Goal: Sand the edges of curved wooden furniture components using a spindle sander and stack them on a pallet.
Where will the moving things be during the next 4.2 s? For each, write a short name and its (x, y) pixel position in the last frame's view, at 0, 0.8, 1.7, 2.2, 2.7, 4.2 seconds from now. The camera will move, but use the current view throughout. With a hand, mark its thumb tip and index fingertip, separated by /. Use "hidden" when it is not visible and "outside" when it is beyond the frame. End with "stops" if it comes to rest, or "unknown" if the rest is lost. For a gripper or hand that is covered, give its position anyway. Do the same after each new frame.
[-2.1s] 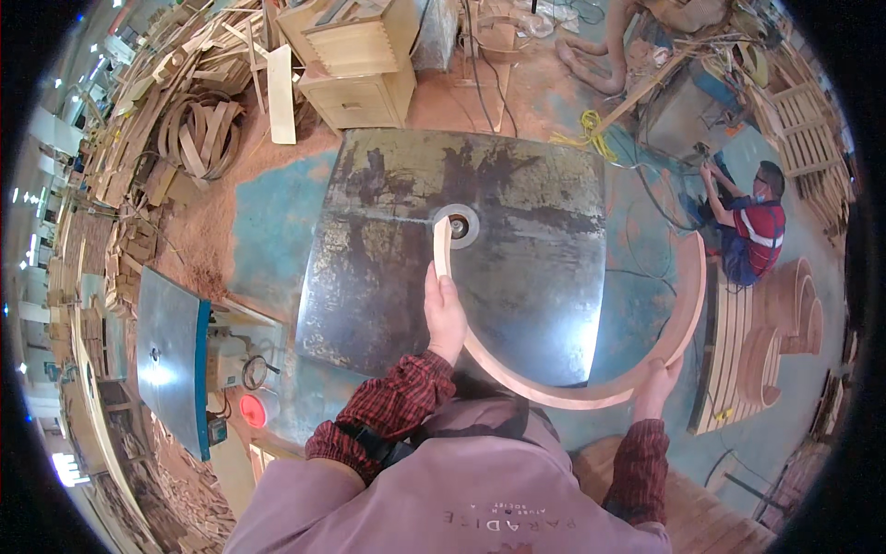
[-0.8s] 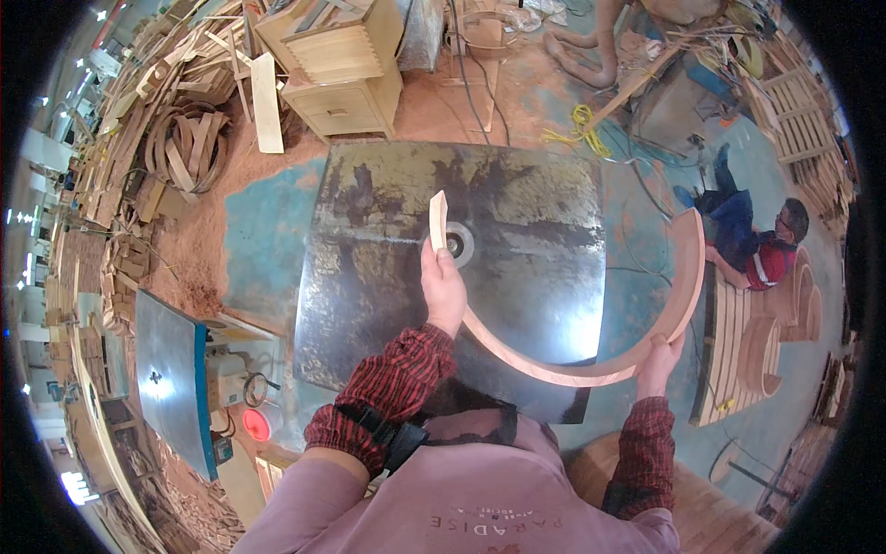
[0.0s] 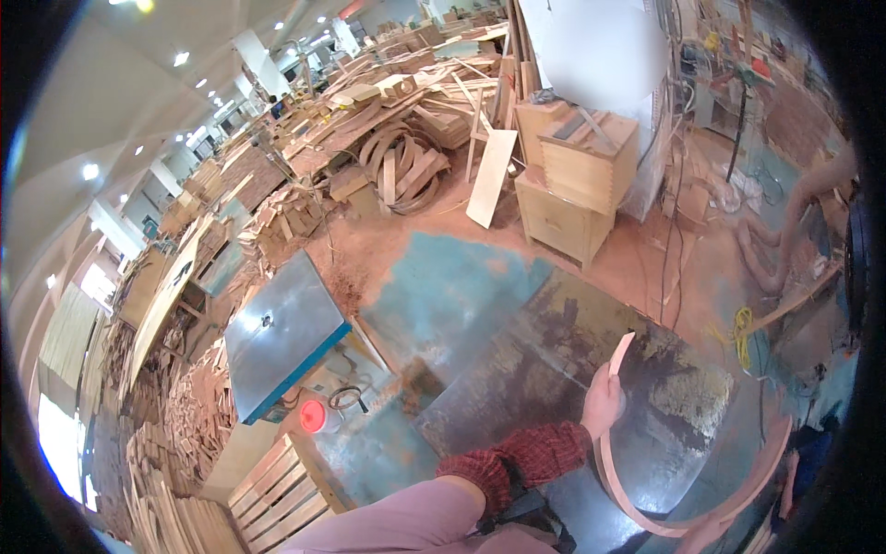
curved wooden furniture component: (662, 529) (667, 474) (609, 410) (581, 415) (558, 442) (458, 470)
left hand: (622, 374)/(618, 361) (595, 321)/(591, 313) (503, 302)/(501, 296) (454, 325)/(452, 320) (468, 384)/(455, 362) (485, 491)/(477, 481)
right hand: (722, 514)/(740, 512) (728, 456)/(741, 451) (688, 373)/(705, 364) (657, 368)/(673, 353) (622, 383)/(645, 360) (617, 364)/(628, 342)

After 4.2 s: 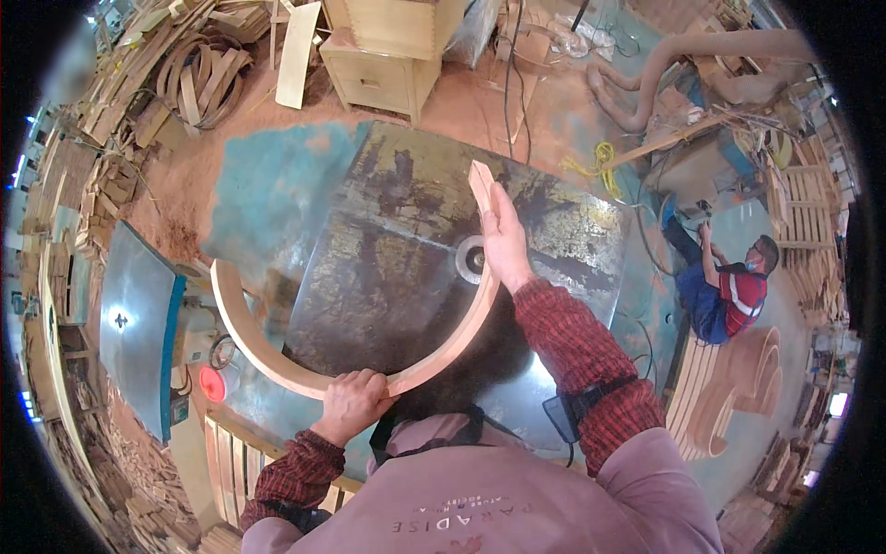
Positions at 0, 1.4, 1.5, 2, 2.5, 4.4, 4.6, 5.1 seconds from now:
curved wooden furniture component: (353, 388) (320, 439) (307, 444) (380, 174) (651, 395) (647, 344) (641, 345) (629, 335)
left hand: (394, 398)/(380, 391) (370, 438)/(358, 433) (361, 441)/(351, 434) (365, 387)/(352, 340) (632, 417)/(651, 361) (551, 254)/(552, 249) (544, 261)/(544, 255) (516, 263)/(519, 247)
right hand: (489, 213)/(497, 186) (492, 315)/(510, 282) (488, 321)/(506, 285) (460, 396)/(498, 342) (617, 431)/(668, 427) (601, 483)/(585, 473) (597, 484)/(581, 473) (593, 466)/(583, 456)

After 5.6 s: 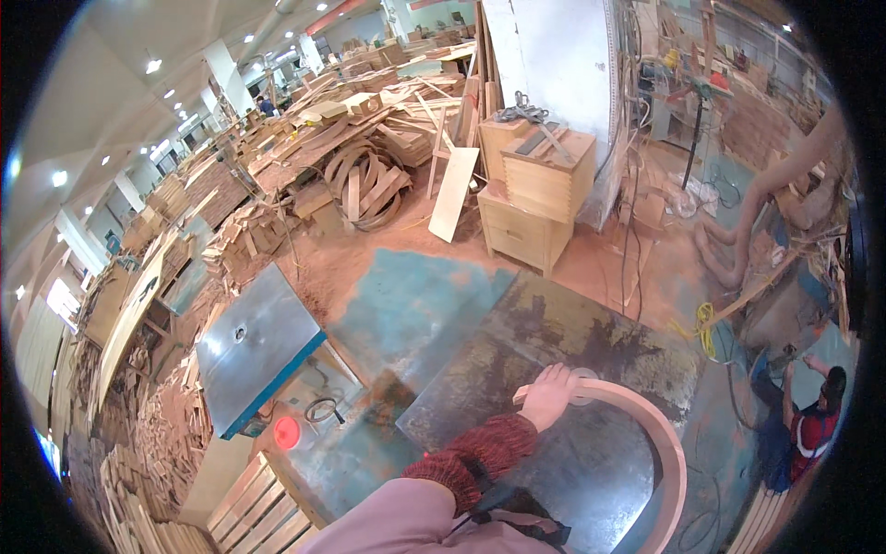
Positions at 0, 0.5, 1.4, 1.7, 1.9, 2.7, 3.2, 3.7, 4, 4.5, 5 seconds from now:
curved wooden furniture component: (669, 443) (646, 426) (580, 384) (566, 376) (559, 374) (554, 372) (481, 345) (427, 305) (430, 310) (602, 243) (716, 217)
left hand: (567, 390)/(573, 375) (526, 388)/(528, 380) (444, 394)/(443, 387) (426, 396)/(423, 389) (422, 395)/(419, 389) (396, 411)/(386, 406) (359, 431)/(346, 429) (352, 404)/(340, 404) (348, 421)/(337, 422) (448, 437)/(448, 436) (580, 468)/(575, 477)
right hand: outside outside (635, 499)/(637, 505) (628, 485)/(634, 486) (629, 480)/(639, 476) (626, 493)/(639, 476) (599, 424)/(607, 404) (562, 337)/(566, 332) (582, 338)/(585, 328) (562, 413)/(554, 411) (619, 461)/(597, 450)

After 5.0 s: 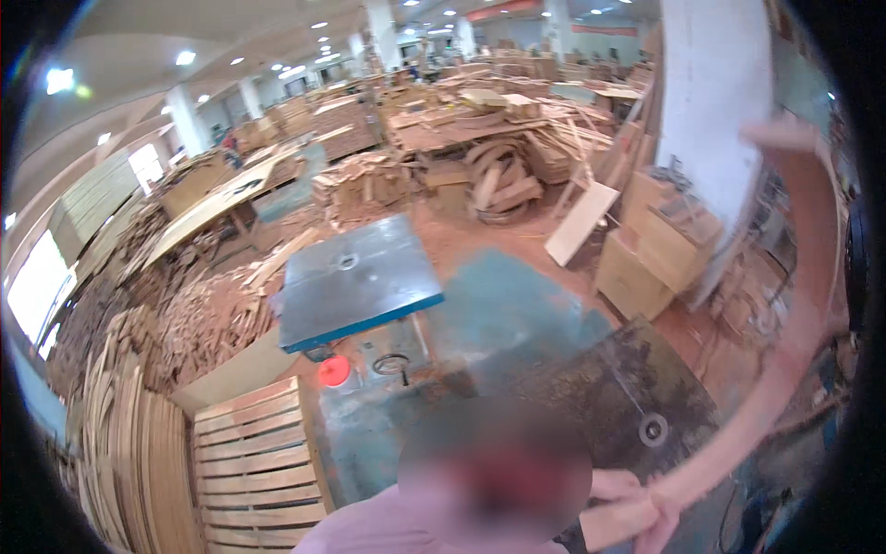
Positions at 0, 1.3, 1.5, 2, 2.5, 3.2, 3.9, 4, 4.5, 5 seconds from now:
curved wooden furniture component: (807, 325) (703, 542) (711, 532) (714, 528) (709, 535) (698, 517) (676, 458) (672, 450) (653, 420) (655, 419)
left hand: (641, 495)/(630, 503) (695, 464)/(708, 453) (702, 455)/(706, 449) (700, 449)/(702, 446) (692, 449)/(697, 445) (661, 435)/(668, 426) (596, 400)/(599, 395) (585, 396)/(587, 390) (548, 383)/(546, 377) (546, 385)/(539, 376)
right hand: (670, 500)/(655, 486) outside outside outside outside outside outside outside (647, 535)/(653, 531) outside/(648, 552)

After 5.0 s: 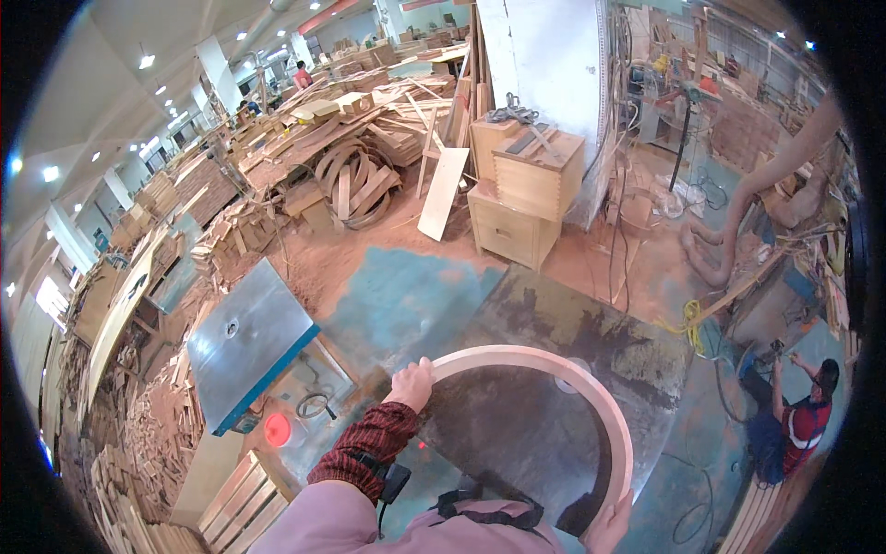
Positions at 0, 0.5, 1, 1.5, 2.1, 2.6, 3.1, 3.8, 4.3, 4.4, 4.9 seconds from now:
curved wooden furniture component: (561, 367) (530, 355) (468, 330) (424, 289) (414, 332) (476, 355) (576, 368) (697, 472) (603, 491) (599, 492) (562, 510)
left hand: (433, 377)/(422, 372) (397, 395)/(388, 391) (365, 404)/(354, 402) (357, 378)/(343, 378) (297, 406)/(287, 408) (353, 345)/(338, 326) (559, 456)/(568, 393) (644, 523)/(641, 513) (594, 505)/(590, 495) (592, 507)/(589, 496) (514, 512)/(517, 501)
right hand: (609, 504)/(630, 492) (616, 473)/(630, 453) (592, 409)/(600, 386) (554, 319)/(556, 304) (479, 324)/(478, 344) (519, 336)/(517, 366) (625, 443)/(618, 431) (702, 484)/(686, 480) (622, 478)/(633, 479) (623, 475)/(630, 475) (613, 496)/(639, 495)

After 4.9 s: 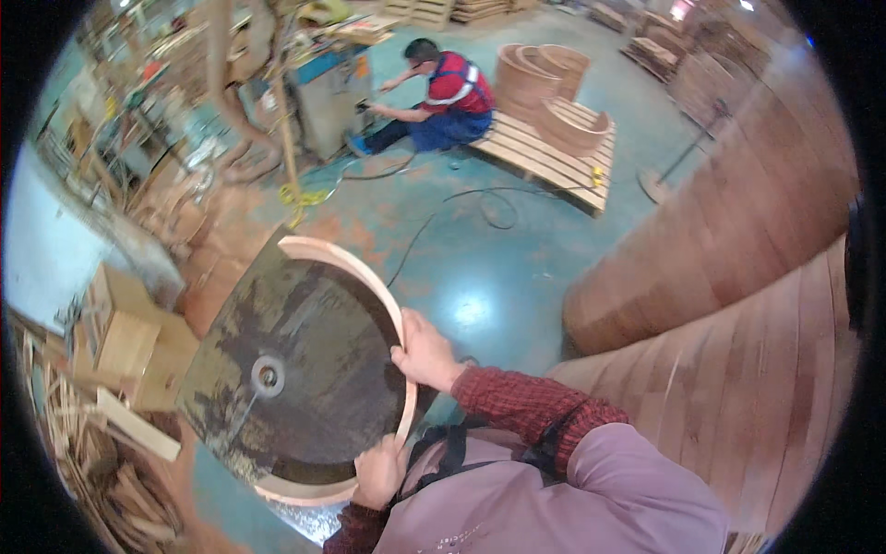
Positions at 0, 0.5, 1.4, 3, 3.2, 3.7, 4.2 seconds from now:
curved wooden furniture component: (407, 402) (478, 389) (628, 170) hidden hidden hidden hidden
left hand: (408, 448)/(396, 444) (476, 413)/(462, 409) (596, 152)/(599, 149) (666, 155)/(675, 151) (668, 193)/(679, 191) (658, 243)/(667, 246) (662, 253)/(674, 256)
right hand: (397, 347)/(404, 315) (450, 365)/(465, 359) (637, 139)/(642, 162) unknown

